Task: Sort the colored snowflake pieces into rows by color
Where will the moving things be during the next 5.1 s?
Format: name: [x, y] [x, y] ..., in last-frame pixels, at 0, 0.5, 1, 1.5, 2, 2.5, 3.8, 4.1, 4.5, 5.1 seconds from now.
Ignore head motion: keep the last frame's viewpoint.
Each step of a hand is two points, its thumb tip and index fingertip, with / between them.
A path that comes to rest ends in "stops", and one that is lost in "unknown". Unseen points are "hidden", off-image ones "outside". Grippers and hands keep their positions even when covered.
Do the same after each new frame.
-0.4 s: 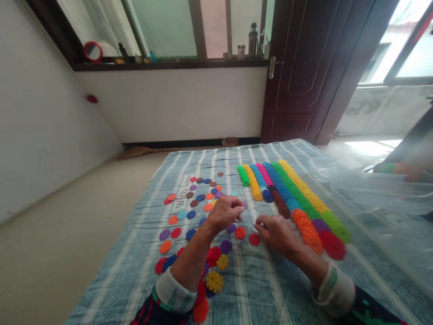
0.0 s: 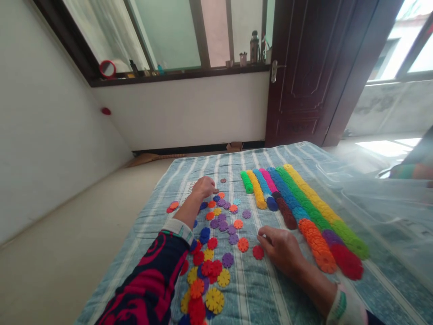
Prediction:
brown snowflake piece: [223, 181] [223, 181] [226, 181] [210, 188] [213, 187] [217, 186] hidden hidden hidden hidden
left hand: [217, 192]/[217, 191] [221, 187]/[218, 185] [229, 184]/[226, 182] [211, 192]/[213, 187] unknown
right hand: [262, 235]/[260, 242] [261, 236]/[260, 244] [262, 236]/[260, 244] [261, 237]/[261, 244] [261, 237]/[261, 246] [260, 234]/[259, 239] [283, 218]/[279, 224] [254, 246]/[255, 257] [240, 241]/[240, 250] [198, 190]/[202, 191]

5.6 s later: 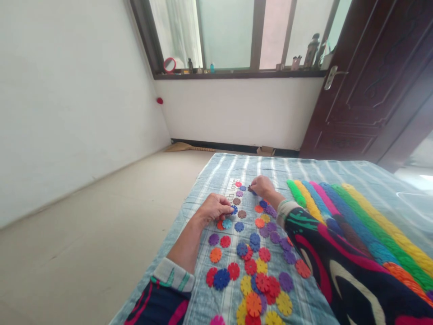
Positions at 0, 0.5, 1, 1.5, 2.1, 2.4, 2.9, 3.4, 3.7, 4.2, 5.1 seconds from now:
brown snowflake piece: hidden hidden hidden [227, 210] [297, 239] [342, 292] [371, 259] [375, 264] [383, 272] stops
brown snowflake piece: [250, 189] [238, 196] [238, 202] [243, 214] [302, 242] [352, 298] [378, 262] hidden hidden hidden hidden
brown snowflake piece: [237, 201] [237, 201] [238, 204] [243, 215] [300, 241] [349, 296] [375, 261] hidden hidden hidden hidden
brown snowflake piece: [242, 214] [242, 214] [242, 214] [244, 216] [300, 242] [349, 298] [376, 261] hidden hidden hidden hidden
yellow snowflake piece: [247, 285] [247, 285] [247, 285] [247, 285] hidden hidden hidden hidden hidden hidden [252, 314]
left hand: [234, 211]/[231, 210] [223, 201]/[221, 202] [219, 201]/[218, 199] [228, 209]/[230, 206] [292, 248]/[305, 241] [346, 300]/[349, 289] [320, 304]/[320, 314] [251, 274]/[249, 282] [252, 274]/[248, 283] [255, 283]/[250, 283] [240, 320]/[243, 319]
right hand: [253, 189]/[251, 188] [242, 197]/[239, 197] [241, 206]/[239, 204] [246, 217]/[244, 213] [298, 242]/[296, 238] [341, 285]/[337, 284] [378, 263]/[370, 267] [380, 263]/[377, 271] [323, 295]/[327, 309] [290, 294]/[288, 293] [280, 324]/[277, 317]

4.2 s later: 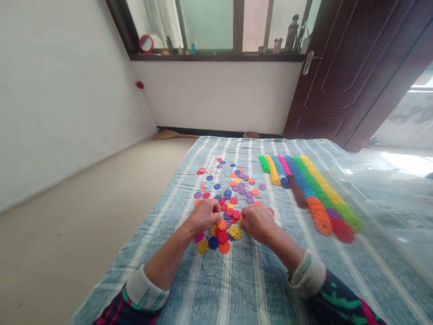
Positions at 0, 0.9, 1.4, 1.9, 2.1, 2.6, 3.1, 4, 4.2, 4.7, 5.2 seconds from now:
yellow snowflake piece: [235, 232] [232, 231] [236, 235] [234, 221] [235, 214] [237, 216] [274, 181] stops
yellow snowflake piece: hidden [216, 228] [212, 220] [232, 221] [233, 214] [237, 216] [274, 181] stops
dark blue snowflake piece: [218, 199] [218, 199] [218, 199] [218, 199] [218, 199] [218, 199] [218, 199] [217, 198] [215, 195] [217, 188] [218, 189]
left hand: [221, 216]/[218, 216] [209, 233]/[211, 233] [212, 226]/[208, 223] [234, 229]/[232, 223] [236, 220]/[235, 219] [238, 217]/[232, 220] [218, 198]/[215, 206] [217, 201]/[215, 202] [214, 194]/[214, 197] [216, 190]/[217, 189] [216, 190]/[216, 190]
right hand: [244, 221]/[244, 222] [234, 234]/[234, 233] [239, 234]/[243, 233] [232, 220]/[241, 220] [232, 215]/[240, 216] [236, 222]/[234, 220] [279, 182]/[273, 180] [231, 193]/[229, 193] [230, 196]/[228, 193] [230, 197]/[227, 192] [231, 202]/[226, 199]

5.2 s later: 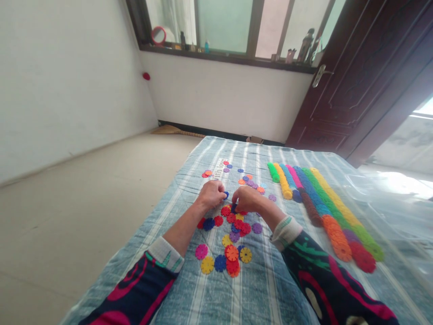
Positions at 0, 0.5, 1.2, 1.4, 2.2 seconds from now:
dark blue snowflake piece: [234, 208] [237, 202] [252, 203] [253, 206] [296, 193]
dark blue snowflake piece: [226, 195] [232, 197] [249, 203] [249, 206] [295, 193]
dark blue snowflake piece: [226, 195] [232, 197] [249, 203] [250, 206] [295, 193]
left hand: [224, 196]/[223, 196] [232, 199]/[230, 197] [249, 205]/[246, 205] [253, 206]/[248, 206] [237, 190]/[231, 195]
right hand: [238, 211]/[233, 206] [239, 206]/[239, 204] [249, 208]/[246, 205] [252, 209]/[248, 212] [300, 197]/[295, 198]

